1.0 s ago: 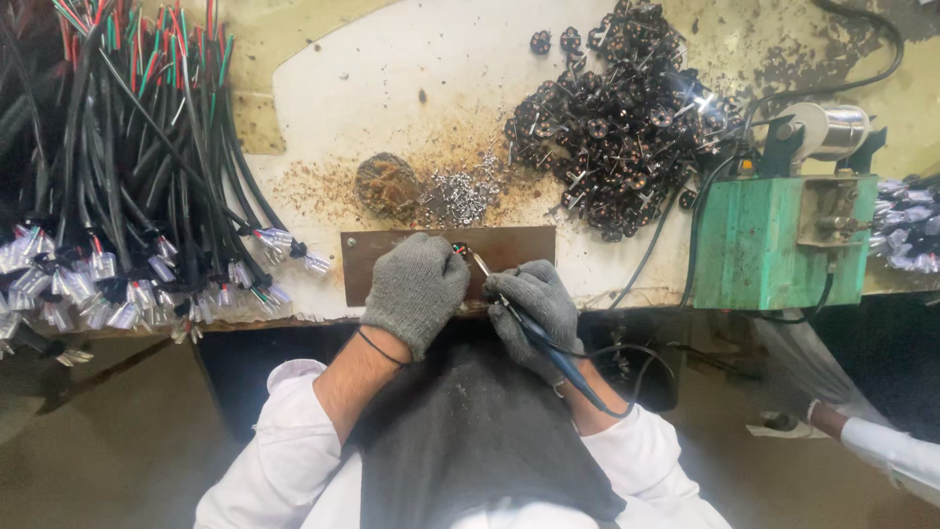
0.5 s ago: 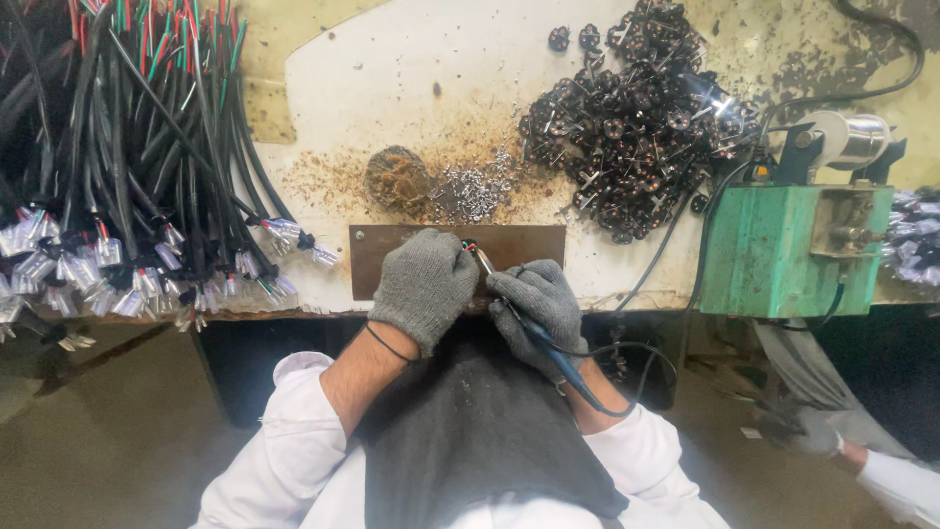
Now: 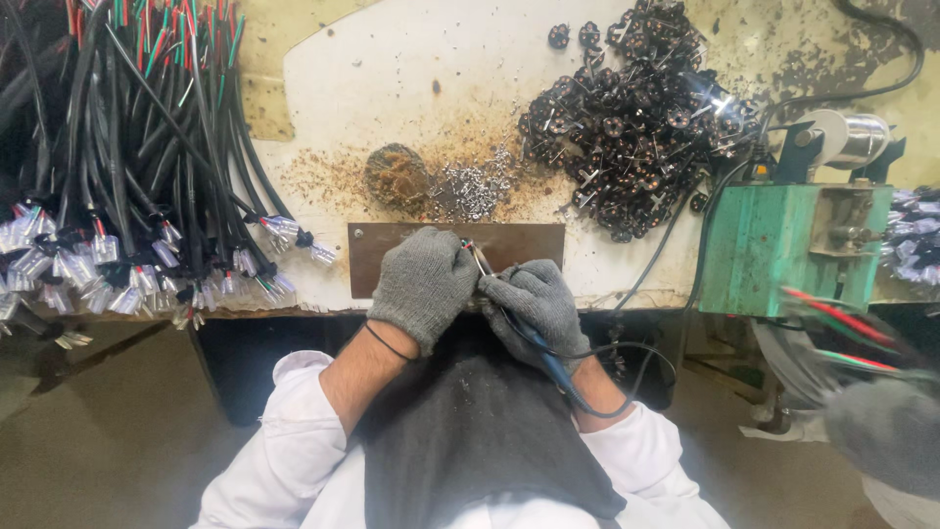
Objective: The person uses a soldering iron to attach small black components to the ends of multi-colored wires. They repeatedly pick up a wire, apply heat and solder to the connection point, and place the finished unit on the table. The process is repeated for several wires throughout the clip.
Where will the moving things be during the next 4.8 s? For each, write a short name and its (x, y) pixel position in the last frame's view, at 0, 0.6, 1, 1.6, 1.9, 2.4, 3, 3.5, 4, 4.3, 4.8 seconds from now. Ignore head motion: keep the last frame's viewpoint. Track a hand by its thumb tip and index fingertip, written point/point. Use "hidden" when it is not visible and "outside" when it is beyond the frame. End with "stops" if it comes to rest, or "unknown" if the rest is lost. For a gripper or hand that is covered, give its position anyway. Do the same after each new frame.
blue-handled soldering iron: (524, 325) (530, 327) (527, 323) (532, 326) (544, 326) (535, 324) (514, 319) (534, 325) stops
small round black component: (466, 245) (467, 243) (465, 243) (469, 242) (469, 243) (463, 245) (442, 243) (464, 244) stops
left hand: (467, 253)/(455, 260) (467, 252)/(455, 255) (469, 248)/(454, 255) (468, 252)/(455, 255) (465, 251)/(453, 256) (456, 250)/(446, 256) (441, 251)/(429, 252) (459, 250)/(449, 257) (466, 250)/(454, 257) stops

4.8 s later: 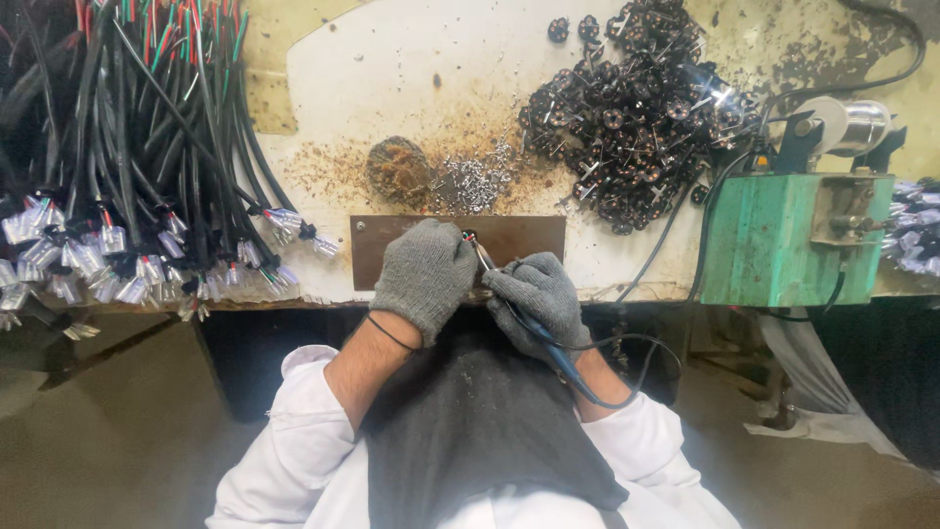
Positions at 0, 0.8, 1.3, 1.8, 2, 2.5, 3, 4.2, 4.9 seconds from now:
blue-handled soldering iron: (530, 322) (533, 316) (564, 287) (496, 246) (495, 234) (538, 202) (555, 241) (523, 284) (465, 260)
small round black component: (468, 237) (468, 239) (465, 239) (426, 253) (425, 252) (424, 248) (427, 247) stops
left hand: (470, 243)/(456, 250) (467, 244)/(455, 252) (461, 245)/(450, 254) (421, 256)/(413, 263) (420, 255)/(411, 263) (424, 247)/(413, 254) (426, 246)/(415, 254) (429, 257)/(420, 265) (434, 252)/(425, 260)
right hand: (490, 300)/(487, 278) (495, 296)/(494, 272) (519, 266)/(536, 243) (444, 220)/(467, 180) (471, 200)/(478, 178) (529, 151)/(516, 135) (554, 207)/(544, 190) (523, 246)/(503, 239) (439, 246)/(448, 216)

